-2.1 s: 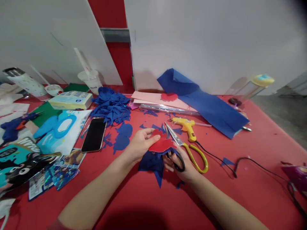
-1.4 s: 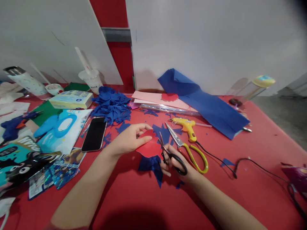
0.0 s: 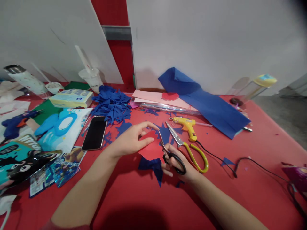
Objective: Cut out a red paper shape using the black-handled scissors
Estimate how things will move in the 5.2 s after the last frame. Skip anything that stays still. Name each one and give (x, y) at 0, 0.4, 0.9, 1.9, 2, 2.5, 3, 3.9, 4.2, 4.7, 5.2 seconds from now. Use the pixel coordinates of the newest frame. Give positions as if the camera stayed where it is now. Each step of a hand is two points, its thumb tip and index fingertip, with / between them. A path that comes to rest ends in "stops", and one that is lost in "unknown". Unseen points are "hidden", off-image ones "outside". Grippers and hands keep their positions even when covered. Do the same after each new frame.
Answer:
red paper shape with blue backing: (151, 148) (150, 147) (148, 149) (148, 152) (148, 152) (148, 154) (150, 154) (150, 154) (147, 156) (144, 157) (158, 161)
left hand: (154, 139)/(157, 131) (152, 139)/(156, 129) (153, 139)/(144, 138) (155, 141)/(144, 140) (155, 141)/(145, 140) (157, 142)/(146, 140) (158, 141)/(147, 140) (158, 141)/(148, 140) (156, 143)/(146, 141) (154, 146)/(144, 142) (164, 150)/(158, 152)
right hand: (172, 159)/(168, 156) (170, 160)/(168, 155) (169, 163)/(168, 156) (169, 163)/(167, 157) (170, 164)/(168, 157) (172, 164)/(167, 158) (170, 161)/(167, 158) (171, 162)/(168, 158) (170, 163)/(168, 159) (169, 162)/(168, 156) (161, 157)/(171, 149)

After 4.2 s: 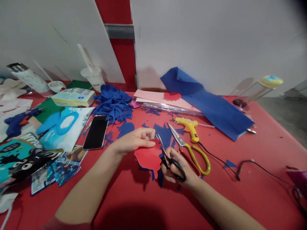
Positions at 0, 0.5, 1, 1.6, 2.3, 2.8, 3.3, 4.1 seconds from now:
black-handled scissors: (168, 159) (168, 158) (174, 153) (179, 148) (178, 149) (176, 155) (185, 149) (185, 151)
red paper shape with blue backing: (149, 157) (146, 158) (160, 162) (165, 154) (157, 146) (155, 148) (168, 153) (169, 154)
left hand: (158, 144)/(148, 141) (156, 147)/(146, 143) (165, 151)/(160, 153) (160, 153)/(169, 156) (151, 144)/(163, 148) (152, 147)/(162, 149) (164, 153)/(173, 155) (165, 155)/(173, 157)
right hand: (172, 165)/(170, 161) (171, 164)/(169, 158) (162, 159)/(173, 150) (169, 150)/(180, 146) (170, 151)/(177, 147) (178, 160)/(175, 154) (174, 152)/(183, 147) (175, 154)/(184, 149)

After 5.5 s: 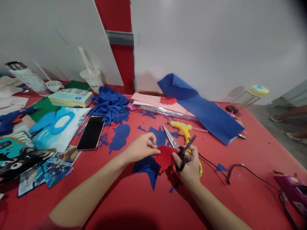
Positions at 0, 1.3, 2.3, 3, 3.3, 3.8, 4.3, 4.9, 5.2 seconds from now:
black-handled scissors: (183, 153) (179, 154) (167, 164) (166, 164) (166, 164) (166, 165) (166, 163) (173, 145) (173, 143)
red paper shape with blue backing: (166, 157) (164, 161) (149, 148) (149, 148) (149, 148) (149, 149) (149, 145) (158, 150) (159, 148)
right hand: (173, 153)/(184, 149) (170, 155)/(180, 151) (166, 169)/(162, 162) (169, 169)/(162, 165) (169, 170)/(162, 165) (169, 170)/(162, 166) (167, 168)/(161, 162) (164, 145)/(170, 139) (162, 142)/(168, 135)

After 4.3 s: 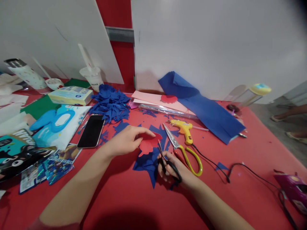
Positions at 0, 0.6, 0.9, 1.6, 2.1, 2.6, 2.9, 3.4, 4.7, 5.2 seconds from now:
black-handled scissors: (166, 162) (173, 144) (173, 141) (175, 142) (172, 151) (170, 156) stops
red paper shape with blue backing: (149, 144) (158, 148) (160, 146) (154, 147) (147, 143) (147, 149) (146, 151) (146, 153) (152, 150) (153, 150)
left hand: (139, 139)/(154, 137) (148, 144)/(163, 141) (153, 145)/(159, 143) (153, 137)/(151, 140) (148, 133)/(144, 136) (149, 138)/(145, 141) (149, 139)/(145, 143) (149, 141)/(147, 144) (154, 140)/(149, 140) (154, 139)/(149, 140)
right hand: (167, 166)/(161, 161) (164, 143)/(170, 137) (162, 141)/(169, 133) (164, 140)/(166, 135) (170, 158)/(164, 144) (175, 166)/(165, 153) (173, 168)/(164, 156) (172, 169)/(163, 158) (180, 164)/(166, 161) (179, 162)/(166, 161)

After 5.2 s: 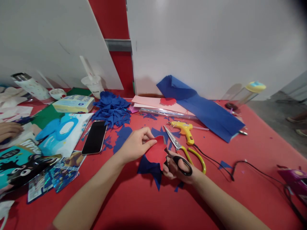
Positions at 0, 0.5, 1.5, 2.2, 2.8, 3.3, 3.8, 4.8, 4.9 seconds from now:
black-handled scissors: (173, 159) (176, 159) (180, 163) (177, 165) stops
red paper shape with blue backing: (156, 151) (161, 149) (168, 150) (169, 150) (169, 150) (169, 151) (169, 151) (167, 151) (167, 151)
left hand: (156, 142)/(151, 142) (160, 140)/(154, 142) (167, 142)/(158, 145) (166, 142)/(159, 146) (167, 142)/(159, 147) (167, 142)/(159, 147) (167, 142)/(159, 147) (167, 142)/(158, 145) (167, 142)/(158, 144)
right hand: (181, 161)/(169, 162) (182, 161)/(170, 159) (179, 159)/(168, 157) (175, 159)/(168, 156) (175, 160)/(169, 157) (176, 160)/(171, 166) (173, 160)/(168, 157) (180, 162)/(169, 157) (180, 163)/(169, 158)

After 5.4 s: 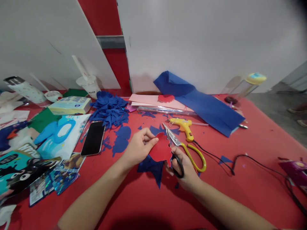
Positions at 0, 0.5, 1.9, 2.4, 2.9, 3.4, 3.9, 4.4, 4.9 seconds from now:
black-handled scissors: (174, 158) (173, 153) (165, 160) (165, 161) (165, 161) (167, 159) (167, 160) (167, 160) (166, 162)
red paper shape with blue backing: (160, 148) (158, 171) (144, 150) (146, 151) (146, 150) (149, 149) (150, 149) (147, 150) (146, 150)
left hand: (159, 139)/(153, 142) (160, 158)/(163, 153) (150, 138)/(150, 141) (151, 139)/(152, 143) (151, 139)/(152, 143) (153, 138)/(154, 139) (154, 138)/(153, 139) (152, 138)/(152, 141) (151, 140)/(151, 142)
right hand: (174, 159)/(169, 155) (164, 158)/(171, 149) (167, 166)/(161, 160) (171, 169)/(162, 162) (172, 168)/(162, 162) (173, 166)/(162, 161) (173, 166)/(162, 161) (172, 167)/(162, 161) (171, 169)/(162, 163)

